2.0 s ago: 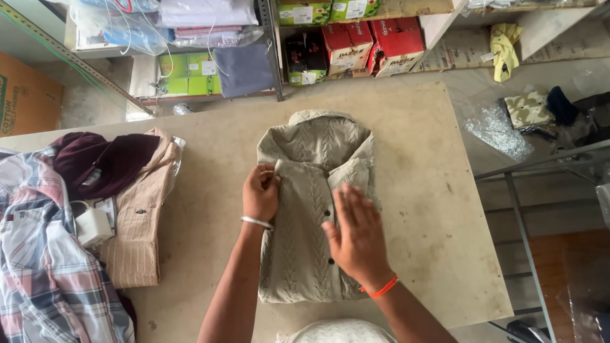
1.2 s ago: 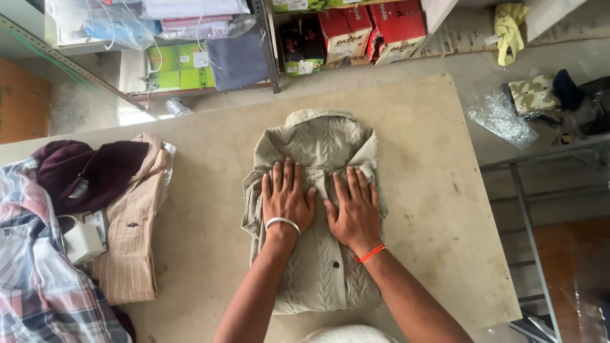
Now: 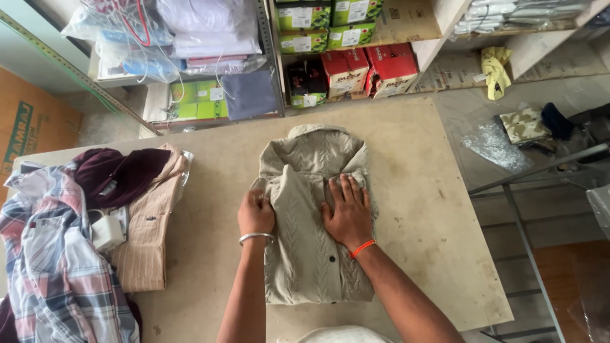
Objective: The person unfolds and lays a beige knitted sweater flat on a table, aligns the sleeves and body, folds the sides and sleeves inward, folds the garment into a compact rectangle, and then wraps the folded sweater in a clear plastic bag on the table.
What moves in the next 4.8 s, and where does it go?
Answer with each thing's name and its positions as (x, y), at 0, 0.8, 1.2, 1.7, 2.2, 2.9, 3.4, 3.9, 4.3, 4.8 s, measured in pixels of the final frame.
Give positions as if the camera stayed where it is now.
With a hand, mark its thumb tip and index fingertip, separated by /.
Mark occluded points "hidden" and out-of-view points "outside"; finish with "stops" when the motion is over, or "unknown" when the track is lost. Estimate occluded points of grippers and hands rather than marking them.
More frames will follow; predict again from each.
beige knitted sweater: (315, 217) (320, 214) (317, 212) (317, 219) (343, 282) (342, 238) (344, 239) (364, 239) (374, 230) (350, 255)
left hand: (268, 196)/(264, 188) (284, 192)/(270, 168) (329, 296)/(314, 244) (276, 293)/(287, 270) (290, 321)/(308, 298) (328, 247)/(321, 216) (249, 245)/(246, 231) (245, 249)/(244, 233) (257, 247)/(259, 233) (316, 261)/(301, 229)
right hand: (324, 201)/(333, 177) (328, 204)/(339, 179) (329, 297)/(334, 249) (365, 297)/(353, 277) (414, 334)/(397, 299) (335, 245)/(343, 212) (349, 267)/(336, 250) (399, 209)/(386, 204) (423, 232)/(406, 233) (424, 260)/(427, 250)

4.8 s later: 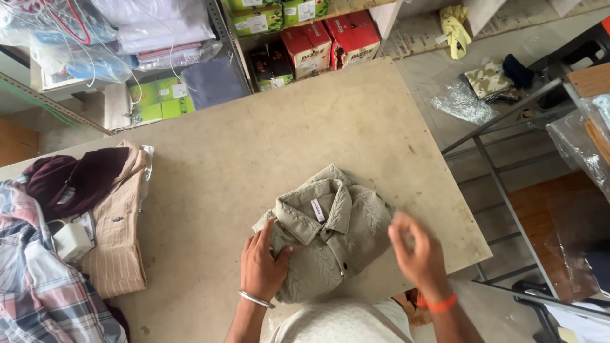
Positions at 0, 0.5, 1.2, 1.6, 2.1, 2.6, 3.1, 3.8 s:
beige knitted sweater: (322, 236) (311, 241) (320, 226) (315, 225) (308, 233) stops
left hand: (289, 248)/(269, 219) (267, 255)/(256, 238) (342, 287)/(307, 232) (318, 286)/(300, 227) (316, 258)/(280, 233) (314, 247)/(274, 223) (280, 231)/(249, 217) (281, 230)/(250, 215)
right hand: (392, 228)/(395, 218) (363, 204)/(367, 192) (312, 235)/(304, 202) (323, 225)/(327, 191) (321, 233)/(329, 199) (316, 233)/(320, 200) (322, 224)/(329, 193) (322, 222)/(319, 186)

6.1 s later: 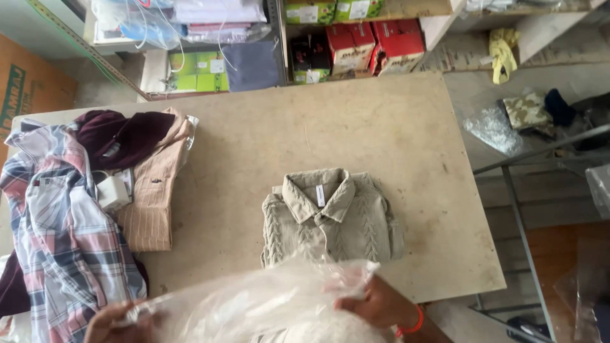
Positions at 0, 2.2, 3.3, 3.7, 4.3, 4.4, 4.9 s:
beige knitted sweater: (329, 223) (320, 214) (376, 241) (380, 233) (382, 218) (382, 218) (364, 215)
clear plastic bag: (257, 305) hidden (334, 143) (338, 120) (314, 132) (307, 134) (269, 160)
right hand: (339, 314)/(330, 301) (324, 176)/(331, 141) (405, 199)/(405, 191) (377, 184)/(379, 183) (386, 177)/(386, 172) (384, 175)/(382, 171) (352, 168)/(353, 160)

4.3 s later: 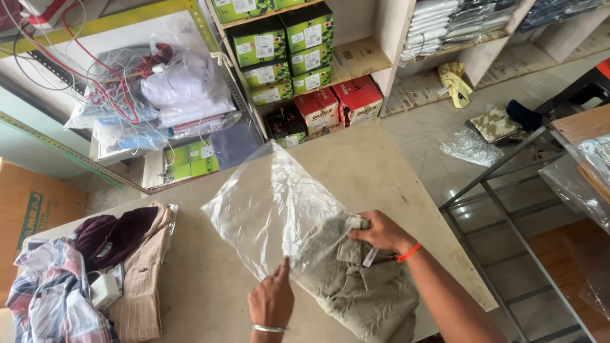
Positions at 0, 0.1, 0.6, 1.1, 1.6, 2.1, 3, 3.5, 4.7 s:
beige knitted sweater: (356, 278) (357, 278) (342, 277) (340, 291) (322, 289) (319, 295) (309, 284) (316, 288) (340, 276)
clear plastic bag: (274, 210) (269, 213) (240, 244) (240, 254) (226, 261) (227, 264) (225, 248) (228, 261) (268, 217)
left hand: (280, 275)/(284, 255) (289, 282)/(293, 260) (273, 320)/(273, 288) (276, 335)/(270, 305) (272, 330)/(272, 314) (264, 337)/(263, 325) (259, 338)/(266, 317) outside/(290, 325) (300, 261)/(290, 240)
right hand: (350, 238)/(350, 231) (347, 235)/(347, 230) (319, 233)/(321, 224) (322, 256)/(315, 240) (305, 246)/(299, 238) (302, 259)/(298, 251) (297, 235)/(295, 220) (319, 245)/(314, 231) (348, 231)/(349, 231)

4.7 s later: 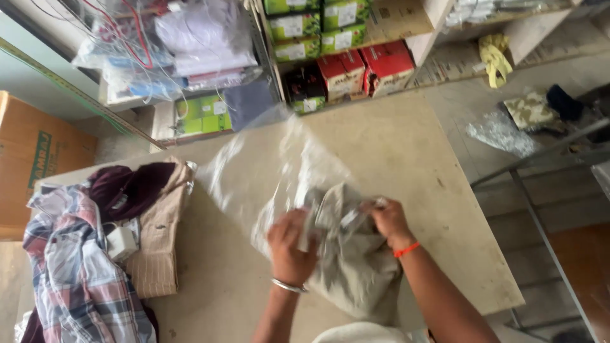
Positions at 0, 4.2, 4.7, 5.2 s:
beige knitted sweater: (351, 252) (389, 234) (377, 236) (374, 230)
clear plastic bag: (281, 186) (392, 231) (391, 231) (385, 226)
right hand: (361, 208)/(362, 207) (431, 151)/(423, 155) (389, 254)/(399, 223) (382, 243)/(385, 215)

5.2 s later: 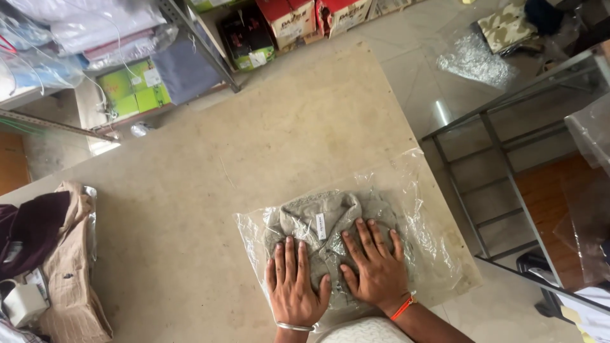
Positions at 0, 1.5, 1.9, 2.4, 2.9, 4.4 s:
beige knitted sweater: (334, 250) (308, 287) (269, 317) outside outside (325, 275)
clear plastic bag: (345, 243) (311, 287) (282, 312) outside (334, 323) (341, 268)
left hand: (326, 273)/(298, 241) (251, 314)/(237, 291) outside/(184, 315) outside/(269, 309) outside/(251, 311) (295, 324)/(278, 289)
right hand: (343, 263)/(345, 230) (367, 272)/(373, 285) (342, 320)/(337, 295) outside outside (372, 330)/(353, 300)

